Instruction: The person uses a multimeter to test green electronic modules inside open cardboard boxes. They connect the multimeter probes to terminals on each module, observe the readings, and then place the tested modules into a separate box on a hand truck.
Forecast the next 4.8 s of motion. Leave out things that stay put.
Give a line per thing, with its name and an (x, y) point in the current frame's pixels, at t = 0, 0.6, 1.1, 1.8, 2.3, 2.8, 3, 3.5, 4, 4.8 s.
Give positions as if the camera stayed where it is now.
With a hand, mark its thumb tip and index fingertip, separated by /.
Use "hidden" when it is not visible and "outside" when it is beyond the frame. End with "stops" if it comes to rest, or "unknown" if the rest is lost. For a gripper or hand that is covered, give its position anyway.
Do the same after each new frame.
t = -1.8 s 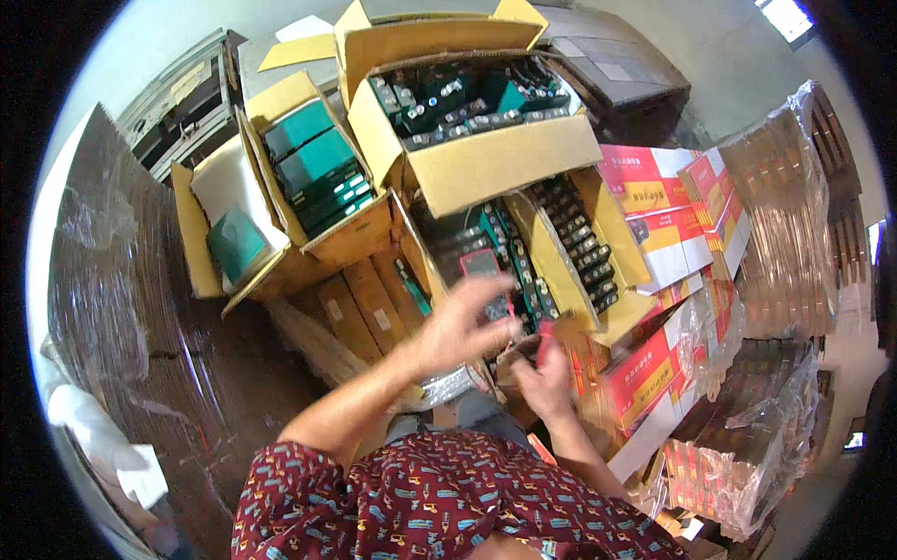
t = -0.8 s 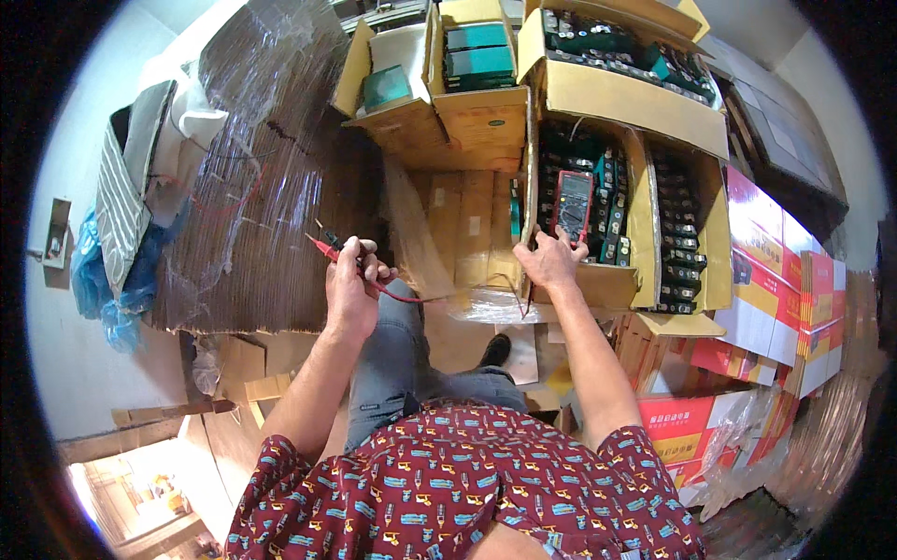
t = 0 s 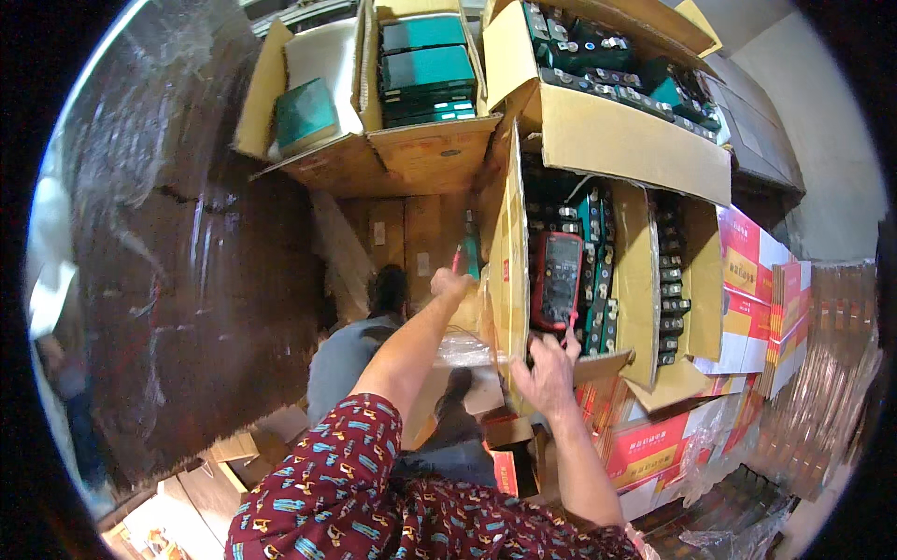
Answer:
red digital multimeter: (558, 280) (558, 280) (558, 280) (558, 280) (545, 288) (578, 318) (633, 310) (612, 448) (551, 474) outside
red test probe: (457, 262) (462, 245) (445, 265) (357, 156) (371, 74) (332, 116) (329, 96) (316, 78) (349, 69) (290, 84)
green battery module: (471, 248) (466, 254) (451, 266) (436, 140) (466, 78) (395, 97) (384, 71) (384, 65) (423, 83) (348, 61)
left hand: (471, 278)/(455, 280) (478, 257)/(458, 255) (451, 280)/(436, 279) (394, 175)/(402, 157) (431, 101)/(428, 97) (369, 126)/(374, 121) (367, 95)/(371, 96) (361, 80)/(350, 89) (392, 85)/(388, 98) (329, 76)/(334, 88)
right hand: (515, 357)/(521, 332) (512, 371)/(523, 354) (525, 392)/(524, 372) (518, 375)/(520, 362) (534, 321)/(575, 299) (551, 324)/(592, 309) (582, 332)/(631, 290) (579, 446)/(629, 430) (510, 503)/(566, 496) outside/(522, 8)

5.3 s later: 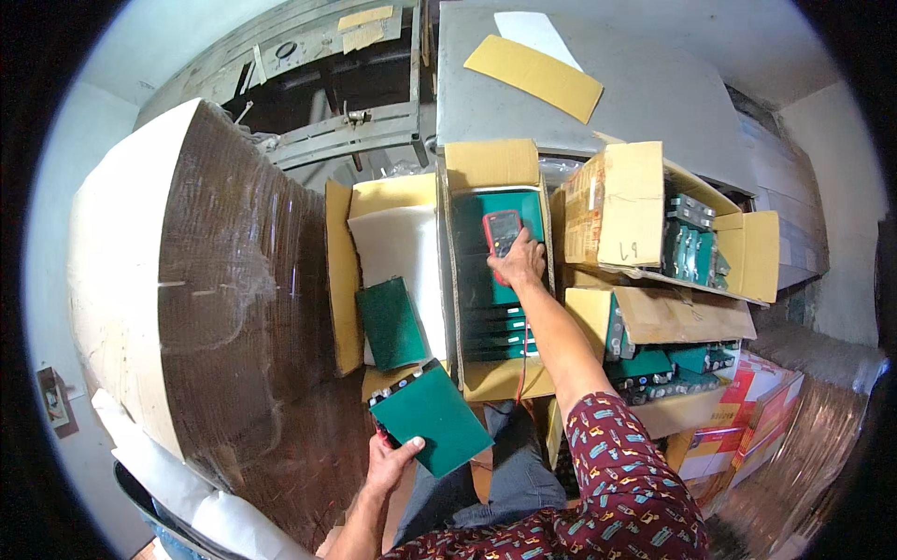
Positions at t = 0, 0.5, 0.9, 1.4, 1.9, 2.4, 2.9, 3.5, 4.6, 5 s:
red test probe: (384, 438) (437, 365) (426, 334) (451, 327) (468, 316) (457, 313) (455, 286) (454, 285) (454, 316) (430, 340)
black test probe: hidden hidden (428, 320) hidden hidden hidden hidden hidden (465, 311) (438, 337)
green battery module: (432, 419) (481, 340) (509, 285) (475, 287) (472, 286) (470, 288) (472, 288) (472, 288) (479, 285) (490, 279)
left hand: (422, 441)/(411, 420) (472, 376)/(469, 357) (448, 328)/(451, 317) (460, 332)/(464, 321) (473, 325)/(474, 310) (460, 319)/(460, 306) (453, 287)/(451, 289) (452, 289)/(448, 289) (466, 325)/(458, 309) (446, 342)/(445, 345)
right hand: (491, 261)/(524, 234) (513, 319)/(505, 285) (516, 306)/(531, 292) (475, 304)/(492, 285) (486, 304)/(493, 286) (482, 296)/(488, 288) (482, 296)/(488, 288) (481, 299)/(487, 291) (476, 298)/(486, 288) (485, 319)/(498, 308)

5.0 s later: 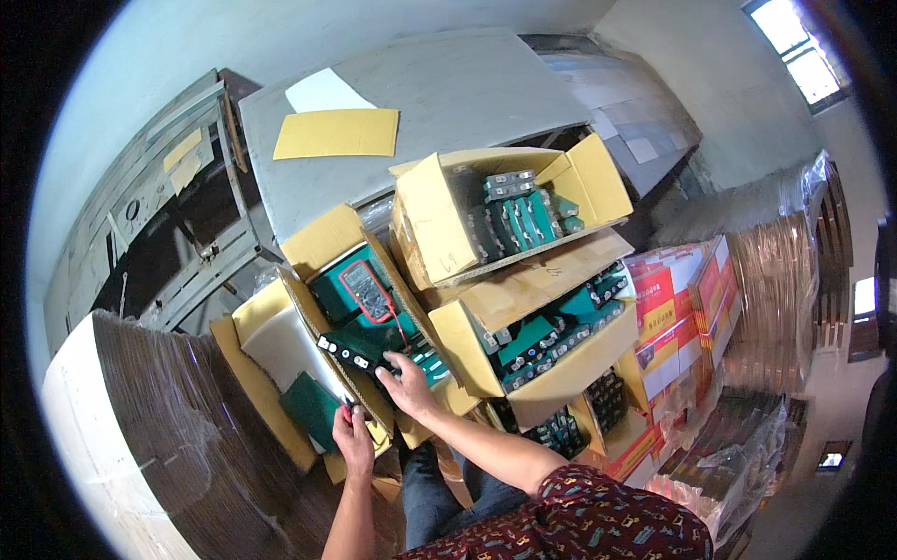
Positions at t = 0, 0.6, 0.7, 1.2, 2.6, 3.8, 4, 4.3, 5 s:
red test probe: (346, 412) (447, 313) (479, 254) (389, 251) (430, 221) (463, 271) stops
black test probe: (350, 406) (536, 356) (556, 351) (610, 275) (508, 251) (506, 242) (507, 243) (502, 244) (496, 245)
left hand: (358, 407)/(360, 409) (462, 317)/(457, 304) (485, 267)/(475, 251) (399, 255)/(386, 258) (438, 234)/(434, 207) (473, 269)/(474, 255) stops
right hand: (378, 373)/(386, 358) (534, 385)/(528, 366) (554, 375)/(558, 344) (591, 280)/(619, 236) (502, 248)/(496, 249) (495, 237)/(493, 232) (495, 238)/(494, 232) (492, 239)/(491, 232) (487, 243)/(488, 236)

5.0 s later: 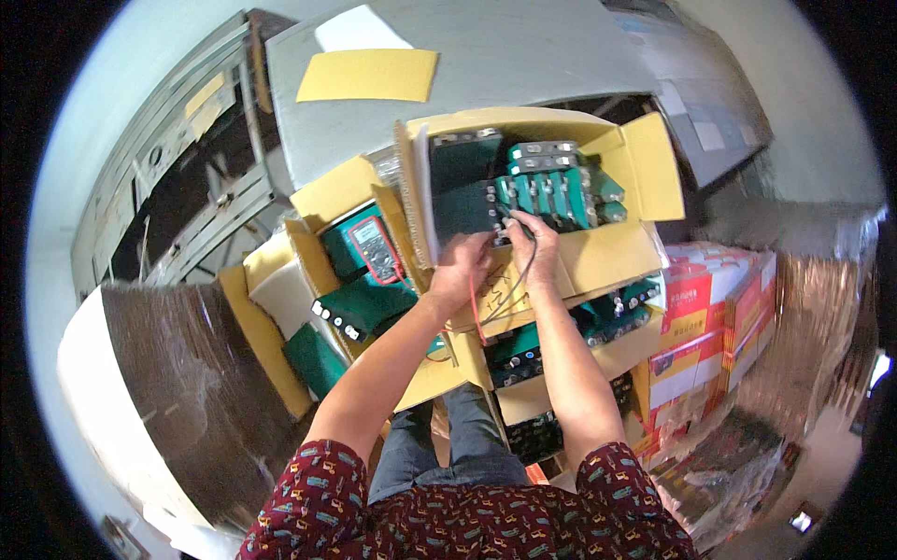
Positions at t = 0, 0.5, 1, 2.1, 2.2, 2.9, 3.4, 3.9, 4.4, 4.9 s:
red test probe: (481, 249) (489, 252) (490, 251) (479, 260) (478, 259) (499, 247) (502, 244) (508, 246) (510, 242) (501, 250)
black test probe: (520, 225) (522, 222) (524, 222) (522, 224) (524, 221) (552, 225) (540, 222) stops
left hand: (489, 255)/(493, 234) (494, 256)/(497, 238) (496, 258)/(496, 237) (498, 259)/(500, 236) (496, 259)/(499, 236) (501, 254)/(514, 229) stops
right hand: (509, 222)/(513, 213) (516, 221)/(515, 214) (517, 222)/(516, 214) (524, 222)/(524, 213) (527, 220)/(527, 212) (541, 219)/(543, 211) (530, 219)/(533, 209) stops

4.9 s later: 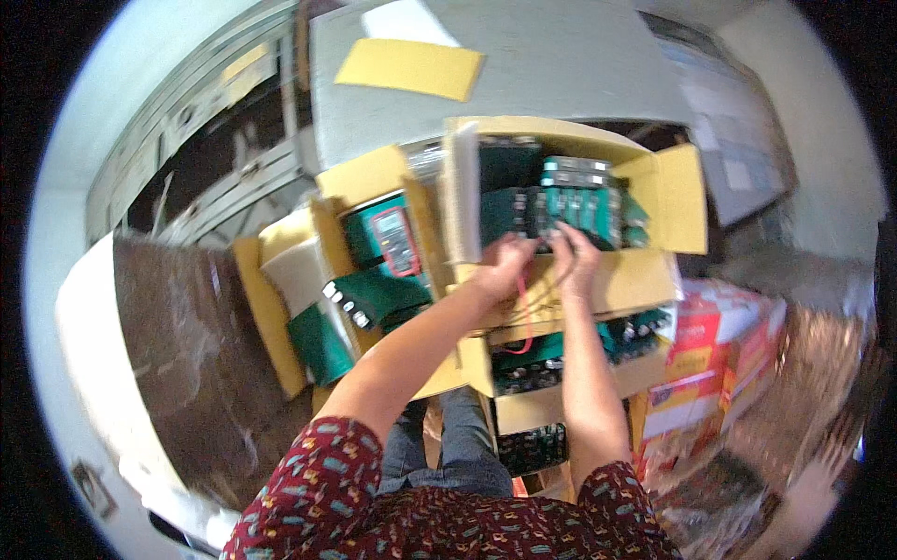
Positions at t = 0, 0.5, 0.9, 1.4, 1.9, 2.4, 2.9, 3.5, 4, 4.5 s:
red test probe: (524, 259) (528, 252) (537, 250) (545, 258) (555, 254) (554, 253) (554, 255) (549, 256) (561, 256) (562, 257)
black test probe: (563, 235) (587, 237) (587, 240) (587, 238) (591, 235) (590, 235) (590, 238) (601, 239) stops
left hand: (527, 262)/(541, 239) (536, 258)/(545, 240) (542, 258)/(555, 238) (549, 261)/(563, 241) (552, 266)/(562, 243) (551, 264)/(561, 241) (548, 263)/(561, 244) (553, 260)/(560, 243) (562, 258)/(572, 244) (566, 262)/(576, 245)
right hand: (559, 233)/(561, 224) (578, 231)/(579, 224) (577, 232)/(579, 224) (581, 233)/(581, 227) (585, 233)/(584, 226) (584, 233)/(584, 226) (580, 234)/(581, 228) (593, 232)/(593, 225) stops

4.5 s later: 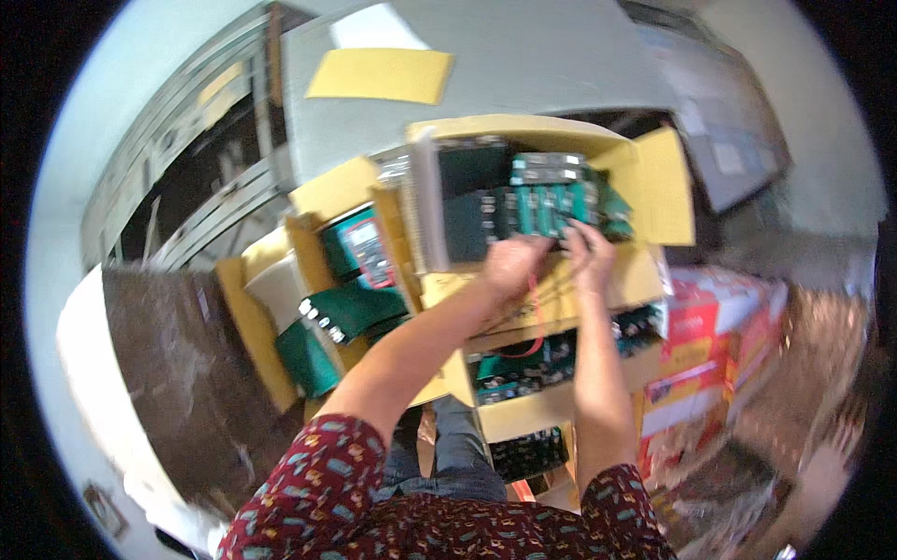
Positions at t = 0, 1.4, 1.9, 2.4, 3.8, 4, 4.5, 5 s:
red test probe: (538, 258) (541, 252) (539, 255) (557, 254) (567, 252) (564, 254) (554, 252) (558, 250)
black test probe: (579, 234) (585, 236) (592, 236) (594, 235) (594, 231) (596, 236) (595, 241) (620, 260)
left hand: (542, 263)/(552, 244) (537, 261)/(547, 244) (543, 259)/(553, 241) (554, 260)/(567, 240) (561, 259)/(564, 249) (559, 258)/(565, 246) (550, 262)/(564, 242) (562, 255)/(574, 236)
right hand: (574, 231)/(574, 223) (577, 229)/(576, 222) (583, 229)/(584, 221) (584, 230)/(584, 223) (588, 230)/(589, 223) (587, 230)/(588, 223) (592, 232)/(593, 226) (612, 251)/(612, 244)

